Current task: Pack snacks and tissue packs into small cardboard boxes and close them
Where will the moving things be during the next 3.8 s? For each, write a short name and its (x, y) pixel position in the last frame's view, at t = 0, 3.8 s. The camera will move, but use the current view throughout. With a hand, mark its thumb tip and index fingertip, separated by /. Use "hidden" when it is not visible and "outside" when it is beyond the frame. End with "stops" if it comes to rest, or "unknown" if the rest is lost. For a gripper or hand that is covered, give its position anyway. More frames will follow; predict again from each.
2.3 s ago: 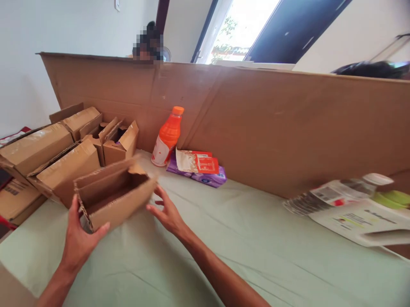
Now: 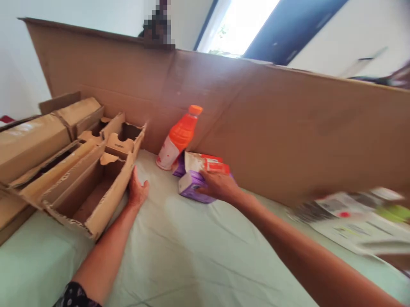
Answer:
right hand: (198, 188)/(200, 179) (135, 86)/(129, 87)

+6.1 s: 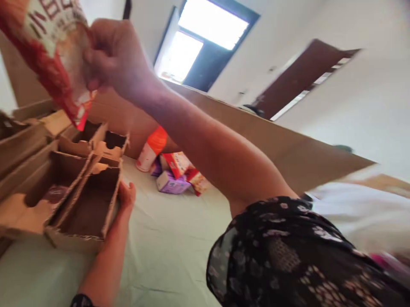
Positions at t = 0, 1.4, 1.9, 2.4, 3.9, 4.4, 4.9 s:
long brown cardboard box: (88, 205) (88, 205) (88, 205) (88, 205) (88, 205) (88, 205) (172, 229)
red and white snack packet: (54, 51) hidden (190, 149) stops
large red and gold snack bag: hidden hidden hidden (61, 56) (230, 176) (239, 181) (239, 181)
right hand: (94, 63)/(87, 75) (64, 126)/(60, 128) (60, 123)/(60, 124) (102, 67)/(101, 74) (258, 184)/(247, 179) unknown

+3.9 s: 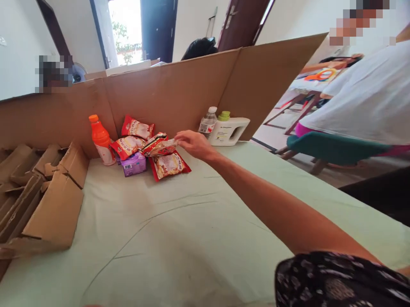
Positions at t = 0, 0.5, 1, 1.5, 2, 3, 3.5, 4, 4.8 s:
long brown cardboard box: (51, 211) (51, 211) (105, 215) (153, 237) (150, 238) (146, 230) (147, 231) (147, 231) (155, 231)
large red and gold snack bag: (159, 146) (163, 148) (163, 148) (163, 148) (163, 148) (163, 148) (162, 143) (158, 162) (147, 222)

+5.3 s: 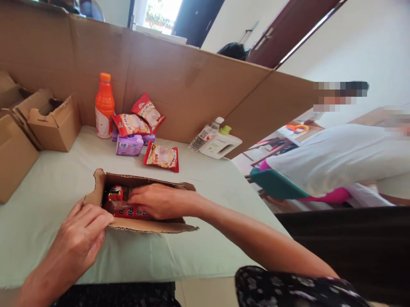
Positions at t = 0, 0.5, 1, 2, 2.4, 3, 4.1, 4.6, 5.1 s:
long brown cardboard box: (141, 205) (143, 202) (143, 196) (136, 196) (148, 194) (239, 159) (243, 163) stops
small cardboard box with barcode: (51, 122) (51, 122) (51, 122) (51, 122) hidden hidden (83, 182) (117, 210) (127, 221)
large red and gold snack bag: (127, 205) (145, 198) (145, 198) hidden hidden hidden hidden hidden hidden
left hand: (98, 222)/(114, 224) (105, 221)/(111, 220) (113, 213)/(114, 196) (115, 193)/(121, 186) (120, 197)/(125, 180) (121, 214)/(125, 204) (61, 201)/(67, 198) unknown
right hand: (143, 207)/(131, 207) (176, 180)/(163, 178) (183, 188)/(175, 179) (159, 224)/(146, 191) (180, 220)/(164, 195) (251, 155)/(257, 156) (164, 208)/(159, 201) (167, 190)/(156, 184) (165, 151)/(170, 158)

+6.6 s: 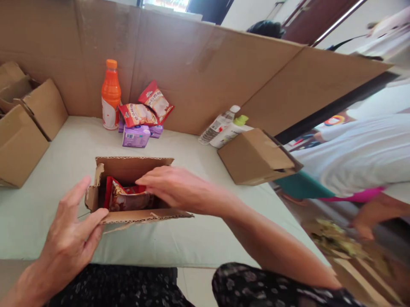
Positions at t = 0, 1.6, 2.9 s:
small cardboard box with barcode: (133, 193) (176, 190) (252, 192)
left hand: (96, 218)/(106, 214) (145, 199)/(155, 185) (23, 169)/(3, 154)
right hand: (149, 191)/(139, 191) (190, 221)/(183, 188) (204, 204)/(202, 199)

